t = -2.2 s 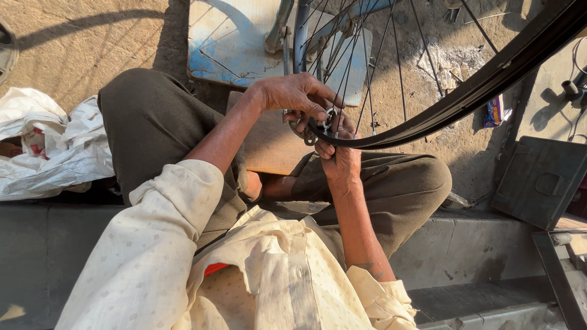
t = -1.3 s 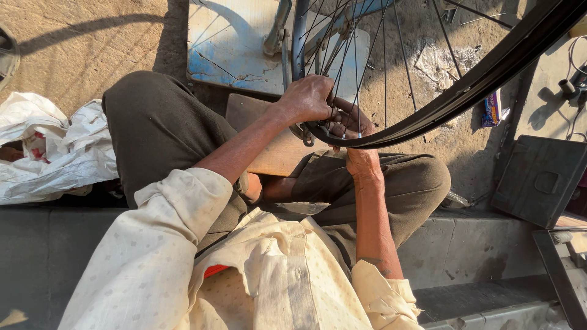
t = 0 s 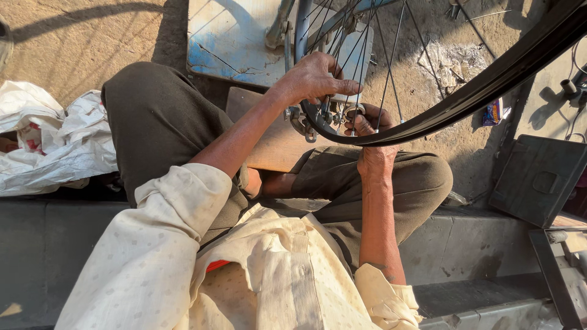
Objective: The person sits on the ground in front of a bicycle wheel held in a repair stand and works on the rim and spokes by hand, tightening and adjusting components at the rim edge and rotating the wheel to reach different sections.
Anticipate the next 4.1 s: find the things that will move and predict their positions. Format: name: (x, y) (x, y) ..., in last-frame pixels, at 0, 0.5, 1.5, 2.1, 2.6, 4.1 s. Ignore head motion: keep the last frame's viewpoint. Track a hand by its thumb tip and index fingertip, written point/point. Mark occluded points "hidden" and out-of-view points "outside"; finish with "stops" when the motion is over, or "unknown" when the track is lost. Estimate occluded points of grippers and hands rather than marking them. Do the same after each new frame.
small round metal spoke key: (354, 112) (356, 125) (350, 114) (338, 106) (328, 105) hidden
left hand: (358, 91)/(339, 85) (341, 75)/(327, 51) (356, 90)/(335, 83) (354, 90)/(335, 83) (361, 92)/(334, 90) (359, 92)/(339, 87)
right hand: (358, 117)/(363, 108) (356, 127)/(363, 118) (354, 118)/(359, 109) (344, 108)/(346, 100) (334, 107)/(335, 98) (345, 116)/(346, 104)

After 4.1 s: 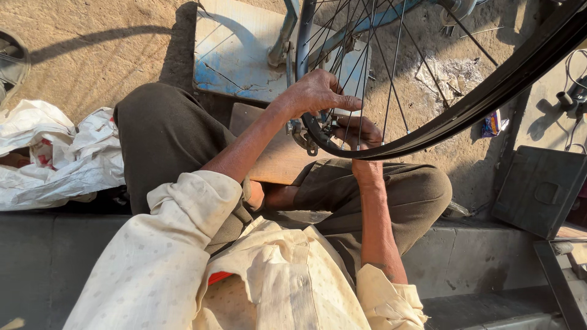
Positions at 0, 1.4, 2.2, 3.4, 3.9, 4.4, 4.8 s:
black spoked bicycle wheel: (422, 66) (421, 68) (417, 74) (412, 83) stops
small round metal spoke key: hidden (324, 120) (359, 118) hidden hidden hidden hidden
left hand: (358, 107)/(339, 102) (340, 103)/(325, 89) (323, 76)/(311, 74) (292, 111)/(287, 106) (293, 102)/(291, 116) stops
right hand: (345, 129)/(346, 118) (327, 121)/(333, 107) (366, 122)/(369, 112) (307, 199)/(307, 190) (305, 196)/(305, 186) (306, 196)/(305, 186) (323, 188)/(326, 178)

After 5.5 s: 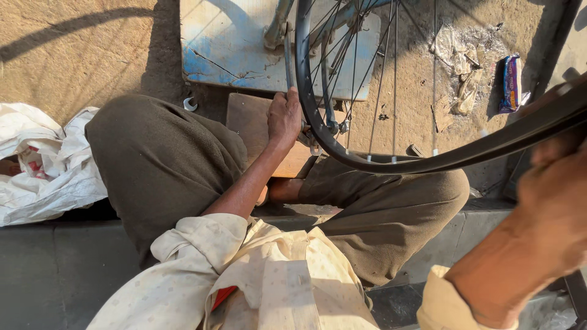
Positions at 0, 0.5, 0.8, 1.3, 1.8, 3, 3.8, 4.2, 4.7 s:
black spoked bicycle wheel: (427, 75) (427, 91) (424, 105) (421, 115) (419, 118) (422, 117) (422, 115) stops
left hand: (294, 89)/(294, 104) (292, 97)/(293, 113) (291, 99)/(292, 114) (291, 102)/(293, 114) (291, 102)/(295, 114) (295, 102)/(297, 113) stops
right hand: (553, 119)/outside (323, 190)/(325, 176) (335, 174)/(346, 153) (342, 175)/(341, 152) (343, 176)/(341, 151) (344, 173)/(342, 150) (344, 174)/(343, 152) stops

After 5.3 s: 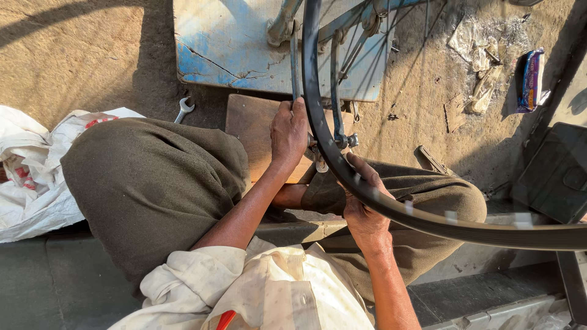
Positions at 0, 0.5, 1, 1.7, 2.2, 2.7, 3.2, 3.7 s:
black spoked bicycle wheel: (436, 115) (435, 114) (435, 114) (444, 92) (447, 81) (448, 74) stops
left hand: (301, 99)/(303, 113) (301, 99)/(304, 113) (301, 100)/(305, 111) (301, 92)/(303, 107) (303, 86)/(306, 103) stops
right hand: (343, 180)/(353, 156) (343, 180)/(353, 157) (342, 181)/(353, 159) (361, 183)/(383, 162) (399, 180)/(409, 169) (345, 174)/(355, 159) (348, 174)/(365, 153) (349, 174)/(369, 153)

